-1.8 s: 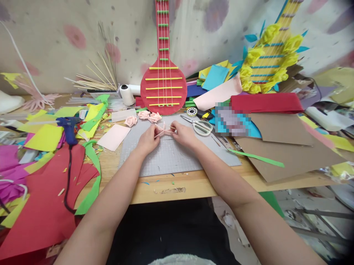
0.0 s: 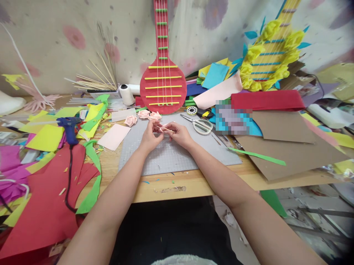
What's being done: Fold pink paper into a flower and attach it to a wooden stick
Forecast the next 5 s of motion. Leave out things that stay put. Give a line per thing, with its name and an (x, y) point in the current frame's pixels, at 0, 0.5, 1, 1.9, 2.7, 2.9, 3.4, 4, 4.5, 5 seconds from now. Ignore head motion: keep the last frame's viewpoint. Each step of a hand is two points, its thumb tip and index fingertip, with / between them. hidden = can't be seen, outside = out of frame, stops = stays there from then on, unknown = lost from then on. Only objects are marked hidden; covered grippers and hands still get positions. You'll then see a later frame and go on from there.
right hand: (163, 131)/(163, 131) (164, 131)/(162, 131) (165, 132)/(163, 131) (169, 134)/(165, 129) (168, 134)/(166, 132) (169, 134)/(166, 132) (166, 133)/(165, 131) (165, 131)/(166, 128) (168, 127)/(171, 131) (164, 128)/(171, 136)

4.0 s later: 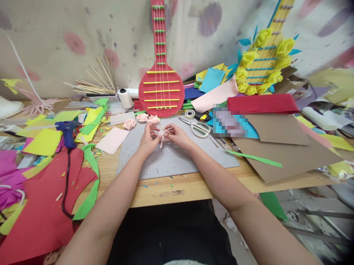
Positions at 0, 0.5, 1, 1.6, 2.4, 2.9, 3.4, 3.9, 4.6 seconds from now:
left hand: (161, 136)/(156, 124) (161, 137)/(156, 123) (162, 135)/(159, 129) (161, 136)/(160, 131) (165, 138)/(160, 137) (162, 137)/(160, 137) (165, 135)/(157, 132) (164, 134)/(157, 132) (163, 134)/(162, 134)
right hand: (163, 135)/(164, 131) (167, 130)/(170, 134) (162, 132)/(170, 139) (167, 129)/(169, 134) (167, 133)/(170, 136) (169, 132)/(168, 135) (166, 131)/(169, 134) (163, 132)/(167, 137) (163, 131)/(166, 139)

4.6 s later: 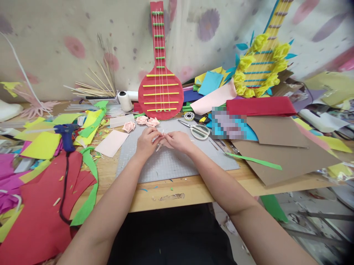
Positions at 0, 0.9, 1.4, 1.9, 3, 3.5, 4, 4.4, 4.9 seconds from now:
pink folded paper flower with pointed petals: (163, 141) (162, 141) (163, 143) (161, 137) (161, 137) (162, 140) (164, 132) (164, 131) (163, 124)
left hand: (162, 136)/(162, 137) (159, 136)/(158, 140) (159, 135)/(158, 141) (159, 136)/(158, 137) (161, 137)/(161, 139) (161, 138)/(161, 140) (164, 138)/(161, 137) (160, 137)/(160, 137) (164, 129)/(165, 130)
right hand: (163, 134)/(166, 141) (162, 139)/(163, 139) (163, 138)/(164, 140) (167, 137)/(166, 137) (164, 137)/(164, 138) (163, 138)/(164, 139) (168, 132)/(167, 135) (168, 131)/(168, 135) (167, 128)/(167, 130)

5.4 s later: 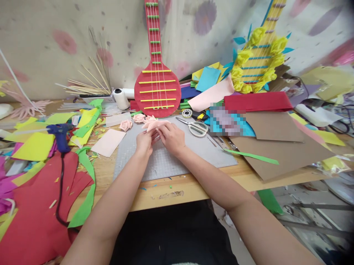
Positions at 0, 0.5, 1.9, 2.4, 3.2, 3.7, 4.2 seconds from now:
left hand: (156, 127)/(156, 128) (164, 129)/(164, 129) (155, 128)/(154, 130) (156, 129)/(155, 128) (156, 131)/(155, 129) (154, 130)/(151, 130) (158, 129)/(150, 129)
right hand: (160, 130)/(159, 130) (164, 128)/(163, 127) (161, 137)/(165, 131) (160, 136)/(166, 130) (159, 135)/(165, 131) (159, 133)/(164, 126) (159, 133)/(161, 132)

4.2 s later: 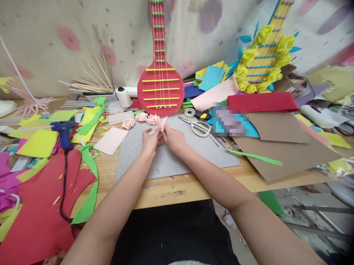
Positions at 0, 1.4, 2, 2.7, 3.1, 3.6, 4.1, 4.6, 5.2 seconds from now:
left hand: (160, 127)/(152, 128) (160, 133)/(161, 132) (160, 135)/(160, 133) (160, 132)/(159, 133) (159, 133)/(160, 133) (155, 129)/(156, 130) (156, 128)/(159, 127) (161, 131)/(162, 129) (155, 129)/(157, 127)
right hand: (162, 132)/(164, 131) (162, 131)/(164, 135) (159, 130)/(165, 137) (162, 130)/(164, 136) (160, 132)/(162, 135) (164, 127)/(168, 124) (166, 129)/(161, 124) (165, 129)/(163, 127) (165, 129)/(168, 123)

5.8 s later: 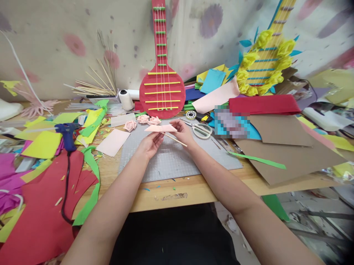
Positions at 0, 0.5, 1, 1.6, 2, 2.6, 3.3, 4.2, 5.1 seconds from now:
thin wooden stick: (175, 139) (172, 137) (165, 136) hidden hidden hidden hidden hidden hidden
left hand: (159, 131)/(160, 130) (155, 131)/(153, 129) (158, 131)/(157, 131) (169, 139)/(164, 132) (166, 137)/(166, 134) (163, 135)/(164, 134) (162, 134)/(163, 135) (159, 134)/(160, 133) (158, 134)/(154, 127)
right hand: (167, 130)/(170, 124) (166, 135)/(167, 138) (162, 135)/(164, 136) (168, 132)/(168, 134) (168, 134)/(168, 136) (167, 134)/(167, 136) (164, 134)/(165, 135) (165, 136)/(164, 127) (165, 135)/(169, 133)

